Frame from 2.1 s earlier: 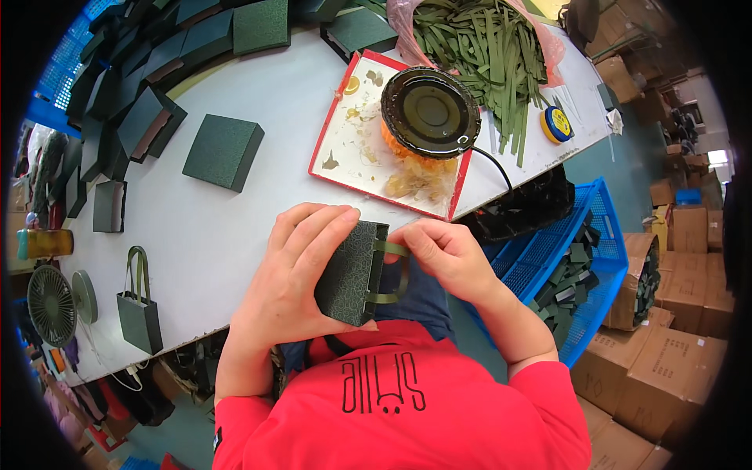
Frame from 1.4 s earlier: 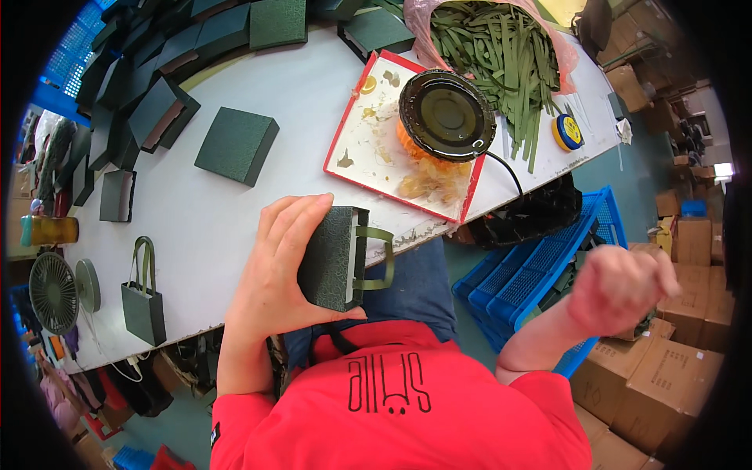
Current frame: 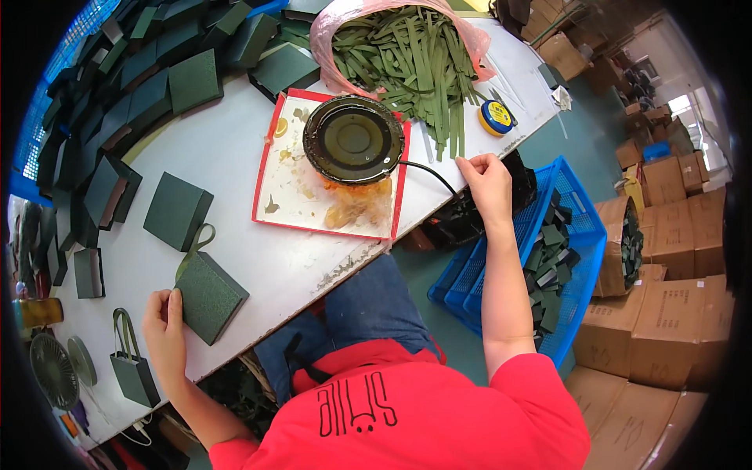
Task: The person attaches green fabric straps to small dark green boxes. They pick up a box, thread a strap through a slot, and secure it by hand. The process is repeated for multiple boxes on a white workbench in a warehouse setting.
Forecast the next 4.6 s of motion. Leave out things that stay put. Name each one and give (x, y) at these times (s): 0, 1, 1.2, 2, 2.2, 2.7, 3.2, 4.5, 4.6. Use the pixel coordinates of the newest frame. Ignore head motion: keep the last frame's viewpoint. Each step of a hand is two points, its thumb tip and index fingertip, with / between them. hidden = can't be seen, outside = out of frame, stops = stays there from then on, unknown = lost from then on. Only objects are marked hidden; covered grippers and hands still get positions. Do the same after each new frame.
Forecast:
small dark green box: (210, 297) (223, 287) (225, 287) (228, 288) (228, 288) (229, 288) (254, 292) (277, 298) (278, 297)
green fabric strap: hidden hidden hidden (394, 231) (391, 225) (394, 228) (346, 284) (330, 302) (331, 303)
left hand: (174, 296)/(174, 302) (247, 318)/(222, 258) (250, 319)/(224, 257) unknown
right hand: (462, 159)/(472, 166) (396, 76)/(402, 72) (395, 74)/(400, 71) (402, 187)/(398, 195) (392, 183)/(388, 192) (389, 181)/(394, 193) (353, 287)/(355, 285) (353, 266)/(343, 266) (351, 274)/(346, 270)

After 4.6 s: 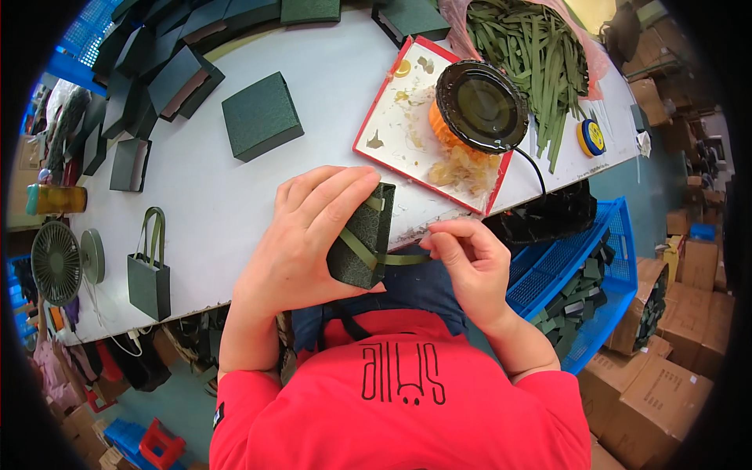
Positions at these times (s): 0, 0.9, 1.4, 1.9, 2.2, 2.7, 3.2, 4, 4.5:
small dark green box: (362, 236) (362, 224) (331, 242) (320, 241) (363, 251) (386, 258) (377, 250) (388, 269) (387, 276)
green fabric strap: (409, 258) (408, 248) (430, 246) (436, 251) (450, 251) (452, 240) (454, 247) (442, 299) (423, 286)
left hand: (369, 279)/(374, 179) (384, 271)/(369, 163) (356, 289)/(335, 184) (342, 287)/(318, 186) (374, 299)/(373, 195) (390, 305)/(403, 206) (386, 297)/(394, 197) (395, 316)/(414, 204) (386, 313)/(418, 226)
right hand: (439, 235)/(435, 230) (459, 263)/(447, 262) (504, 223)/(488, 199) (514, 202)/(498, 184) (507, 179)/(494, 179) (500, 155)/(494, 169) (508, 174)/(502, 183) (419, 240)/(431, 250) (410, 244)/(422, 258)

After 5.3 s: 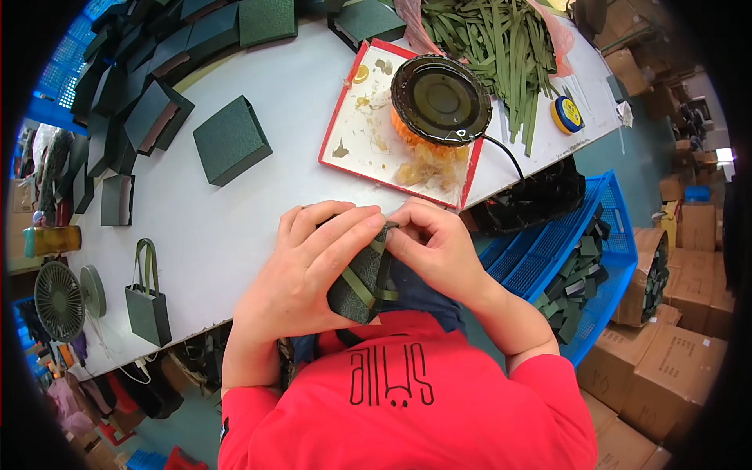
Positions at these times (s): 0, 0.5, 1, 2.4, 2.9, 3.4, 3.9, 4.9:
small dark green box: (361, 280) (353, 261) (356, 270) (329, 262) (126, 303) (151, 326) stops
small dark green box: (231, 141) (231, 141) (231, 141) (231, 141) (231, 141) (231, 141) (257, 174) (252, 190)
green fabric strap: (392, 294) (393, 256) (407, 267) (408, 261) (139, 234) (143, 242) (149, 251) (149, 251)
left hand: (373, 315)/(382, 218) (367, 300)/(362, 203) (370, 313)/(365, 209) (357, 301)/(345, 211) (158, 291)/(106, 278) (186, 216)/(157, 176) (257, 208)/(244, 143) (414, 258)/(440, 251)
right hand: (380, 237)/(383, 231) (399, 248)/(402, 248) (416, 226)/(422, 210) (445, 228)/(442, 237) (580, 174)/(577, 161) (559, 164)/(540, 171) (527, 181)/(542, 179) (428, 274)/(472, 255)

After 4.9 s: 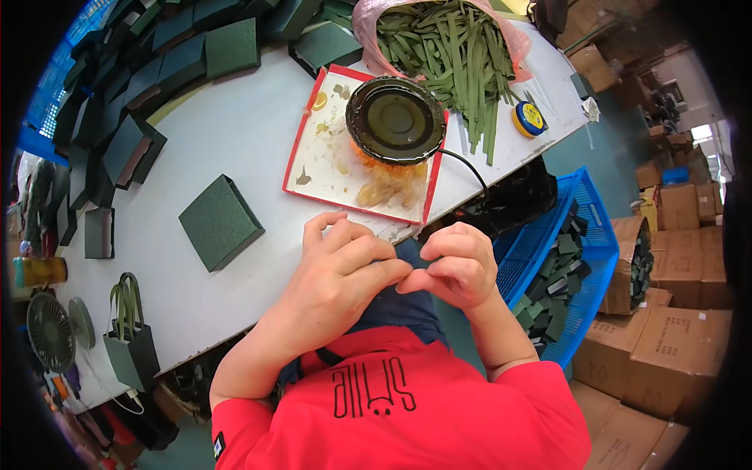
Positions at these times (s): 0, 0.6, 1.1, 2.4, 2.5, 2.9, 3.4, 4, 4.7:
small dark green box: (221, 223) (221, 223) (239, 224) hidden hidden (269, 258) (269, 256) (298, 272) (303, 283)
green fabric strap: hidden hidden hidden (472, 239) (446, 240) (417, 208) (411, 207) (374, 276) (349, 312)
left hand: (378, 277)/(401, 267) (329, 307)/(347, 289) (254, 256)/(215, 189) unknown
right hand: (394, 290)/(433, 268) (495, 139)/(492, 130) (479, 132)/(474, 126) (473, 240)/(463, 219) (457, 217)/(449, 203) (434, 175)/(422, 182) (424, 160)/(420, 175) (379, 267)/(382, 275) (335, 305)/(353, 314)

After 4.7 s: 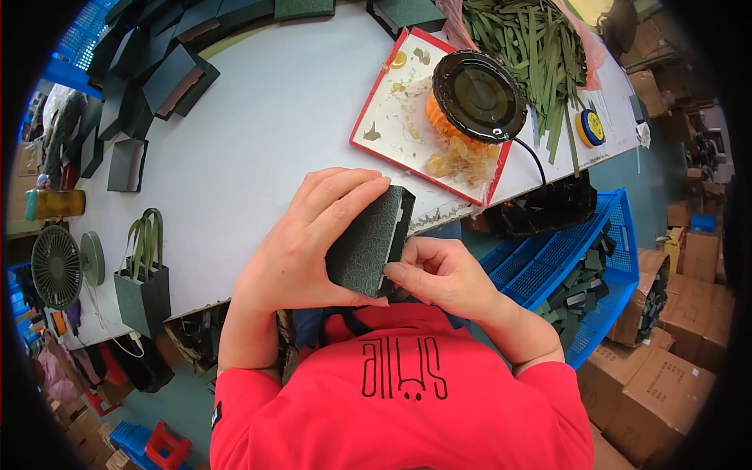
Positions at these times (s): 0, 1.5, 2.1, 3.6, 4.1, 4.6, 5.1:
small dark green box: (370, 242) (322, 228) (363, 236) (377, 256) (382, 263) (379, 254) (379, 242)
green fabric strap: (399, 282) (439, 224) (453, 218) (426, 283) (424, 283) (419, 276) (422, 236)
left hand: (378, 289)/(387, 185) (342, 274)/(316, 179) (371, 282)/(369, 187) (385, 302)/(394, 193) (383, 301)/(400, 215) (379, 291)/(395, 196) (377, 276)/(394, 188)
right hand: (386, 272)/(402, 284) (514, 198)/(496, 181) (510, 154)/(496, 162) (412, 232)/(419, 243) (407, 239)/(422, 256) (417, 222)/(412, 235) (417, 252)/(425, 253)

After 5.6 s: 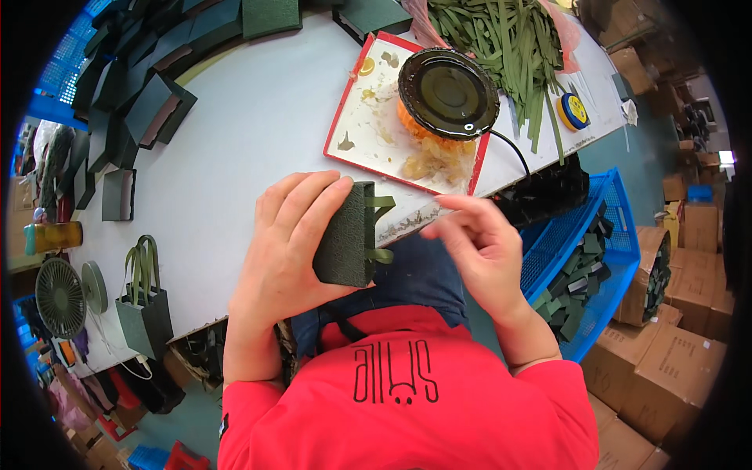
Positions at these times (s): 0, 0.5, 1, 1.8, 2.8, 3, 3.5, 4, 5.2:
small dark green box: (347, 234) (356, 230) (351, 227) (345, 226) (336, 225) (330, 225) (249, 228) (225, 197) (288, 207)
green fabric strap: (381, 223) (395, 213) (392, 212) (384, 215) (386, 216) (395, 213) (277, 130) (191, 172) (281, 190)
green fabric strap: (555, 127) (555, 127) (555, 127) (555, 127) (555, 127) (555, 127) (555, 127) (551, 122) (479, 174)
left hand: (359, 273)/(350, 184) (367, 263)/(367, 192) (364, 259)/(357, 186) (361, 262)/(345, 179) (355, 264)/(331, 175) (350, 262)/(321, 173) (241, 214)/(226, 186) (214, 214)/(200, 237) (309, 243)/(296, 181)
right hand: (434, 233)/(427, 215) (382, 262)/(396, 266) (384, 263)/(390, 263) (392, 258)/(405, 253) (414, 258)/(421, 253) (480, 211)/(490, 210) (548, 163)/(550, 164) (552, 153)/(558, 165) (492, 138)/(482, 146)

